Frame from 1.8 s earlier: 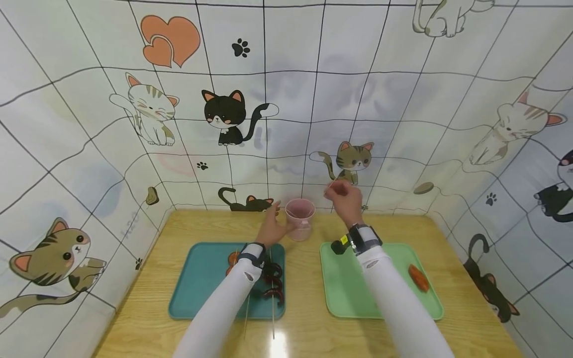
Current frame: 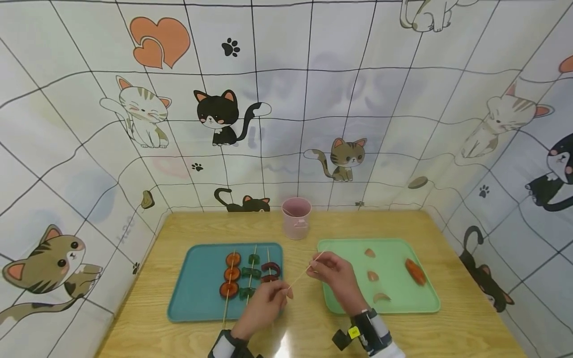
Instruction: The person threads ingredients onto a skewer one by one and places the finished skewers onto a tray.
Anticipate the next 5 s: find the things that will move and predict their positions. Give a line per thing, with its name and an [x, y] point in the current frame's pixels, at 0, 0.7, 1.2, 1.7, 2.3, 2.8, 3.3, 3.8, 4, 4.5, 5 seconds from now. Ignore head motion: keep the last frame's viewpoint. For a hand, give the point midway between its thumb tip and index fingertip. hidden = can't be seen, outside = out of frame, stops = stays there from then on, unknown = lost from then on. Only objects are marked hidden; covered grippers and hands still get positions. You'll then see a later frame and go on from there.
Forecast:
wooden skewer: [303, 272] [274, 278] [273, 274] [274, 275] [281, 279] [290, 275] [295, 275] [295, 276] stops
small pinkish food piece: [370, 253] hidden hidden [368, 252] [340, 248] [323, 256] [319, 262] [318, 262] [311, 267] [290, 286] [287, 287]
left hand: [294, 294] [272, 293] [267, 295] [269, 297] [271, 299] [274, 294] [278, 296] stops
right hand: [315, 262] [349, 241] [369, 246] [371, 253] [342, 249] [326, 256] [322, 258] [321, 259] [313, 266] [294, 286] [292, 286]

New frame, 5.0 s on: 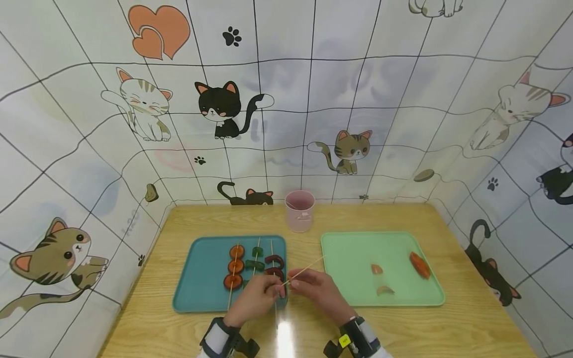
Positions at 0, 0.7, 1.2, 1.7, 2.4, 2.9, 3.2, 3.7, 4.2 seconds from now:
small pinkish food piece: [376, 268] [376, 268] [376, 269] [377, 269] [375, 268] [364, 256] [355, 252] [337, 255] [328, 261]
right hand: [295, 280] [335, 257] [373, 255] [377, 269] [376, 268] [368, 252] [358, 251] [340, 253] [334, 258]

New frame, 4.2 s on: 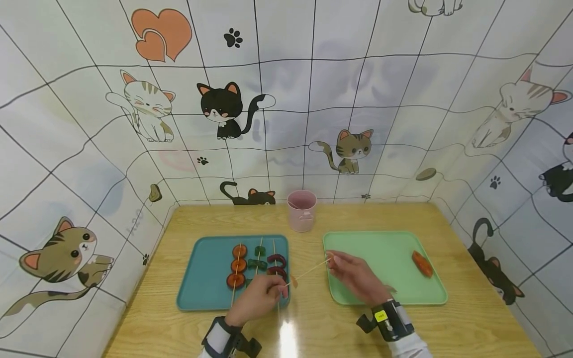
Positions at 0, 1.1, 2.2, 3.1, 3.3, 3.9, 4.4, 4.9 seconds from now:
small pinkish food piece: [329, 260] [307, 275] [304, 274] [301, 273] [301, 273] [302, 273] [304, 275] [310, 275]
small pinkish food piece: [389, 288] [389, 288] hidden [381, 289] [381, 289] [372, 276] [347, 263] [332, 259]
right hand: [335, 257] [312, 273] [347, 268] [386, 287] [387, 289] [371, 279] [352, 260] [342, 258]

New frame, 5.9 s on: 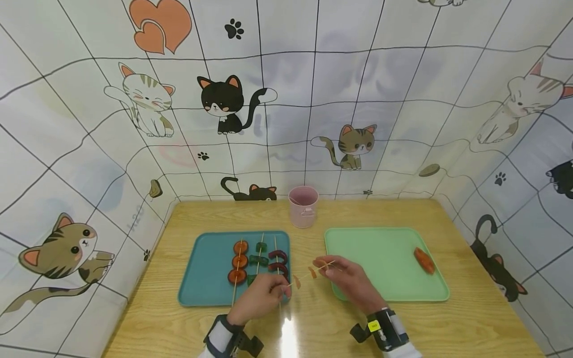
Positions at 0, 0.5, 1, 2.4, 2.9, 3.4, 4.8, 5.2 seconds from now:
wooden skewer: [308, 274] [303, 276] [280, 267] [219, 263] [219, 265] [221, 265] [220, 271] [220, 271]
small pinkish food piece: [297, 282] [293, 283] [278, 272] [217, 269] [218, 272] stops
small pinkish food piece: [312, 272] [307, 272] [287, 259] [220, 256] [222, 258] stops
small pinkish food piece: [320, 266] [317, 265] [295, 249] [224, 246] stops
left hand: [290, 292] [286, 293] [273, 283] [218, 285] [217, 284] [221, 286] [275, 229] [292, 212]
right hand: [326, 266] [322, 265] [313, 264] [294, 273] [294, 274] [294, 274] [320, 217] [316, 200]

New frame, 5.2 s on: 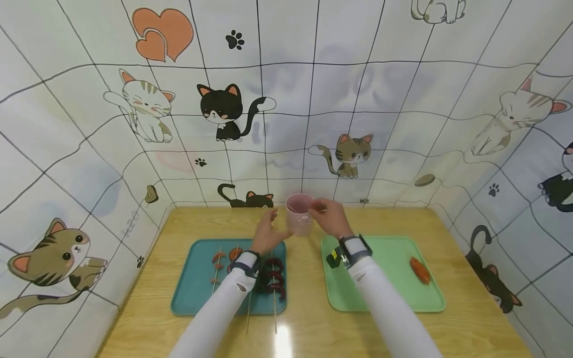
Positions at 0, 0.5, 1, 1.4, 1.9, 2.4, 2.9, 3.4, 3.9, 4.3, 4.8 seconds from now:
wooden skewer: hidden hidden hidden hidden hidden [310, 204] [321, 236] [312, 261] [304, 271] [295, 268] [278, 273]
left hand: [288, 219] [298, 210] [300, 212] [299, 212] [298, 212] [288, 213] [299, 241] [308, 272] [300, 290] [290, 294] [278, 288]
right hand: [313, 207] [299, 203] [294, 208] [295, 208] [301, 199] [322, 191] [334, 228] [322, 255] [314, 266] [311, 269] [346, 255]

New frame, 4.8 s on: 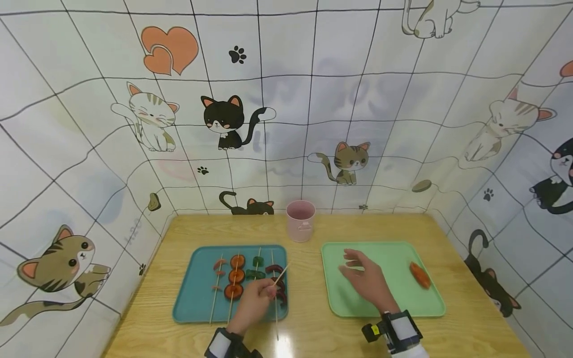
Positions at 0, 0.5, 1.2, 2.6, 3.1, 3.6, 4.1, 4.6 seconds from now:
wooden skewer: [278, 277] [275, 272] [275, 271] [279, 278] [299, 280] stops
orange chicken wing: [420, 275] [417, 273] [415, 270] [375, 251] [349, 246] [329, 250] [323, 257] [321, 256]
left hand: [279, 292] [271, 291] [271, 291] [278, 295] [291, 304] [296, 305] stops
right hand: [345, 260] [400, 258] [420, 272] [377, 248] [353, 241] [332, 246] [328, 250] [324, 252]

